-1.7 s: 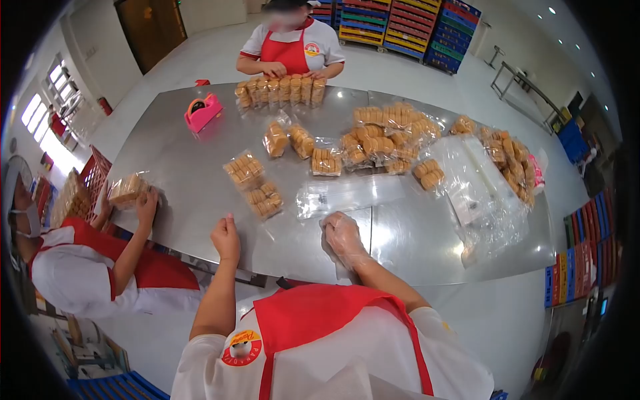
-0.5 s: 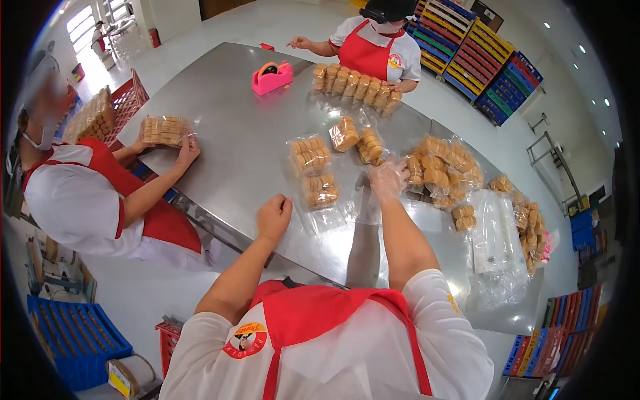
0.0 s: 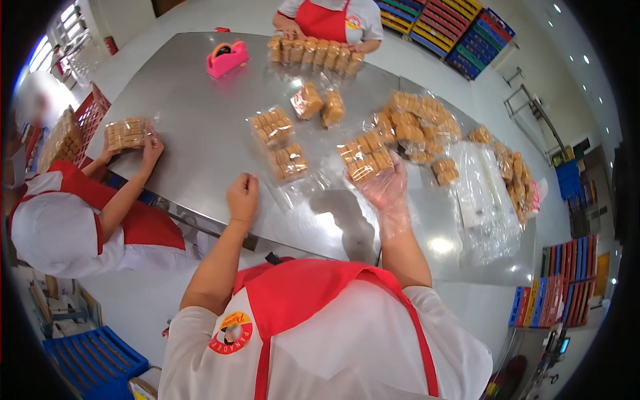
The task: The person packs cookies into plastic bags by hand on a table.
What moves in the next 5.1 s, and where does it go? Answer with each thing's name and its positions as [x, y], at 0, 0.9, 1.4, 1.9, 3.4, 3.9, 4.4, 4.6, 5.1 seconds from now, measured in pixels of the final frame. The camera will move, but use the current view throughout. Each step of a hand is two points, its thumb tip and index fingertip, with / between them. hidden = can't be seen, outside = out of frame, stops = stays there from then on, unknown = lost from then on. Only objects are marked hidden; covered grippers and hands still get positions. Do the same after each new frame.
small clear pack of round cookies: [365, 157] [345, 239] [341, 239] [342, 239] [333, 243] [334, 250] [334, 252] [342, 233] [336, 224]
left hand: [253, 176]/[251, 183] [328, 209]/[330, 208] [330, 210]/[329, 211] [329, 209]/[324, 211] [314, 220]/[323, 218] [316, 228]/[325, 225] [315, 238]/[323, 227] [318, 205]/[327, 201] [322, 201]/[347, 205]
right hand: [392, 156]/[369, 139] [362, 210]/[350, 210] [356, 224]/[357, 221] [357, 211]/[360, 216] [341, 219]/[337, 222] [346, 232]/[337, 231] [346, 236]/[336, 231] [368, 206]/[350, 206] [366, 195]/[344, 199]

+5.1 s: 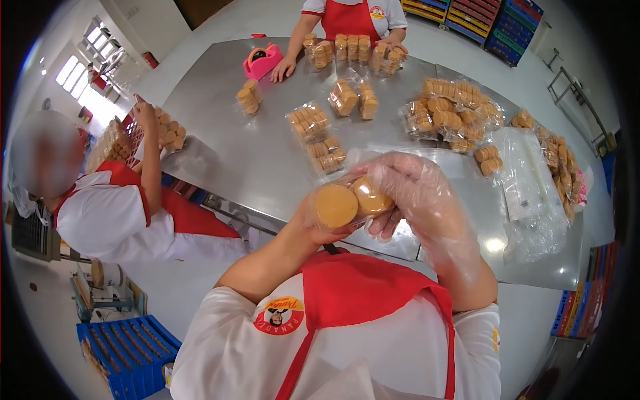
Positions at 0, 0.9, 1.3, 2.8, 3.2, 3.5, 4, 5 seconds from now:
small clear pack of round cookies: [352, 201] [353, 200] [382, 210] [397, 181] [383, 193] hidden hidden hidden
long clear bag of cookie packs: [318, 139] [318, 139] [318, 139] [361, 170] [360, 176] [352, 167] [359, 168] [361, 154]
left hand: [347, 183]/[373, 188] [348, 177]/[356, 178] [366, 184]/[368, 185] [404, 218]/[410, 203] [398, 231]/[404, 214] [397, 217]/[402, 199] [312, 91]/[312, 74] [356, 170]/[343, 119]
right hand: [374, 168]/[358, 176] [358, 215]/[366, 167] [381, 206]/[381, 184] [399, 204]/[401, 183] [398, 205]/[394, 199] [383, 186]/[380, 178] [353, 106]/[366, 107] [385, 194]/[387, 139]

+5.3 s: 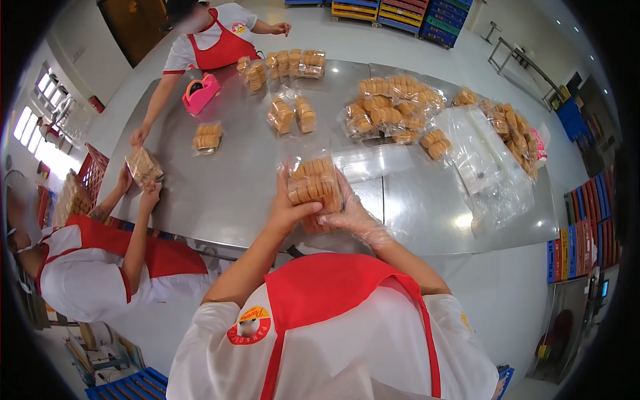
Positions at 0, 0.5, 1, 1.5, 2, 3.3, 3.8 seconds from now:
long clear bag of cookie packs: [313, 190] [331, 206] [303, 221] [240, 156] [242, 140] stops
left hand: [317, 206]/[292, 160] [324, 196]/[313, 166] [284, 209]/[283, 207] [232, 162]/[230, 156] [240, 211]/[227, 195] [351, 178]/[348, 164] [342, 175]/[341, 175]
right hand: [320, 219]/[332, 168] [345, 237]/[356, 187] [421, 201]/[420, 198] [412, 195]/[411, 194] [424, 196]/[423, 195] [437, 215]/[436, 214] [437, 217]/[437, 215]

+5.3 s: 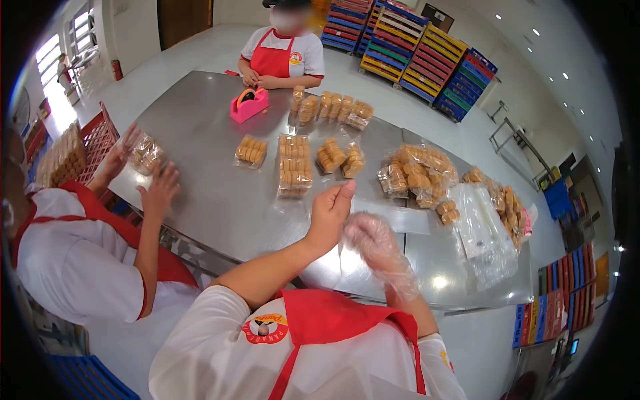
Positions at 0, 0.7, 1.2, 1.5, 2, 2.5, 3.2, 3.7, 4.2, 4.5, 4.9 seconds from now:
clear plastic bag: [345, 235] [384, 262] [401, 241] [373, 220] [406, 226] [426, 229] [411, 245] [419, 254] [394, 227] [397, 213] [397, 213]
small clear pack of round cookies: [447, 211] [447, 211] [447, 211] [447, 211] [447, 211] [447, 211] [447, 211] [447, 211] [447, 211] [447, 211] [463, 215]
left hand: [350, 180]/[346, 206] [396, 245]/[388, 257] [423, 252]/[417, 256] [397, 239]/[394, 237] [392, 243]/[408, 222] [450, 288]/[464, 274] [368, 206]/[367, 210] [378, 221]/[378, 222] [335, 191]/[337, 187] [336, 179]/[328, 173] [353, 239]/[350, 237]
right hand: [348, 225]/[349, 229] [396, 234]/[399, 236] [423, 240]/[424, 230] [408, 245]/[409, 243] [418, 255]/[419, 250] [381, 216]/[388, 192] [412, 282]/[415, 247] [393, 268]/[401, 230] [455, 251]/[449, 245] [461, 229]/[456, 232] [463, 220]/[462, 219]

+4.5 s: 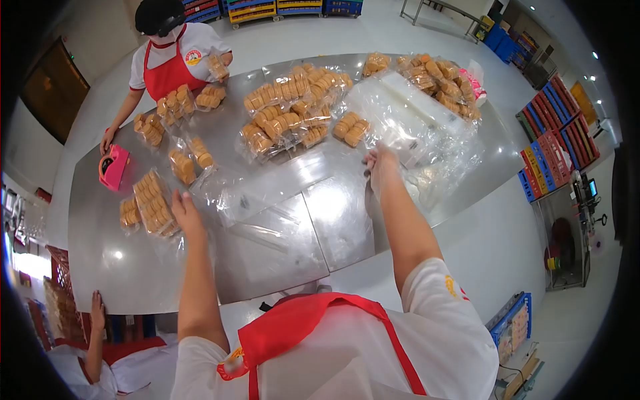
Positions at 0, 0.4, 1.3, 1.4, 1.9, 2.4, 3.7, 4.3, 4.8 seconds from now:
small clear pack of round cookies: [351, 129] [355, 135] [269, 276] [269, 277] [271, 271] [278, 274] [279, 275] [275, 260] [313, 267]
left hand: [187, 195]/[181, 192] [214, 260]/[215, 257] [231, 260]/[240, 258] [228, 260]/[238, 257] [247, 259]/[246, 254] [255, 264]/[254, 264] [262, 280]/[268, 268] [271, 246]/[273, 237] [303, 318]/[288, 250]
right hand: [377, 143]/[373, 148] [352, 145]/[351, 144] [263, 255]/[264, 253] [260, 256]/[260, 255] [268, 250]/[268, 250] [274, 254]/[275, 257] [276, 264]/[270, 263] [280, 280]/[273, 234] [302, 310]/[297, 232]

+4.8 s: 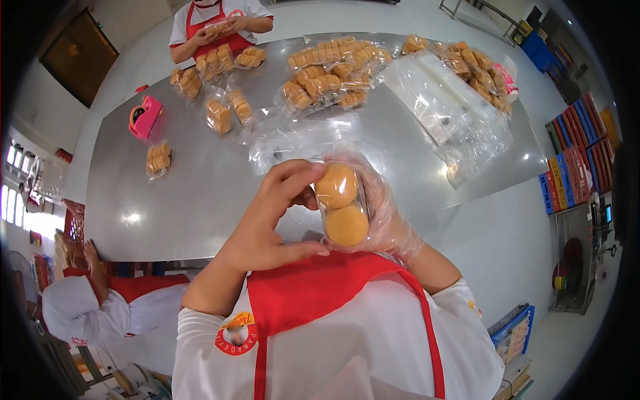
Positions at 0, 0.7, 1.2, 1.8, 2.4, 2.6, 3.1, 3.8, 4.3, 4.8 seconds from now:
clear plastic bag: [280, 138] [280, 138] [280, 138] [280, 138] [280, 138] [280, 138] [311, 129] [298, 167] [263, 145] [244, 153]
small clear pack of round cookies: [342, 204] [404, 168] [444, 190] [502, 190] [426, 182] [415, 176] [371, 112] [276, 156] [232, 128] [206, 167]
left hand: [325, 256]/[323, 169] [313, 237]/[306, 177] [352, 239]/[360, 203] [390, 188]/[399, 174] [353, 123]/[350, 116] [333, 124]/[327, 119] [301, 145]/[322, 109] [358, 222]/[370, 193] [180, 130]/[165, 119] [205, 173]/[216, 147]
right hand: [325, 248]/[333, 158] [434, 188]/[393, 132] [463, 225]/[439, 141] [493, 209]/[525, 176] [440, 189]/[431, 160] [426, 179]/[419, 153] [373, 138]/[379, 87] [287, 154]/[276, 133] [236, 158]/[229, 102] [216, 172]/[188, 153]

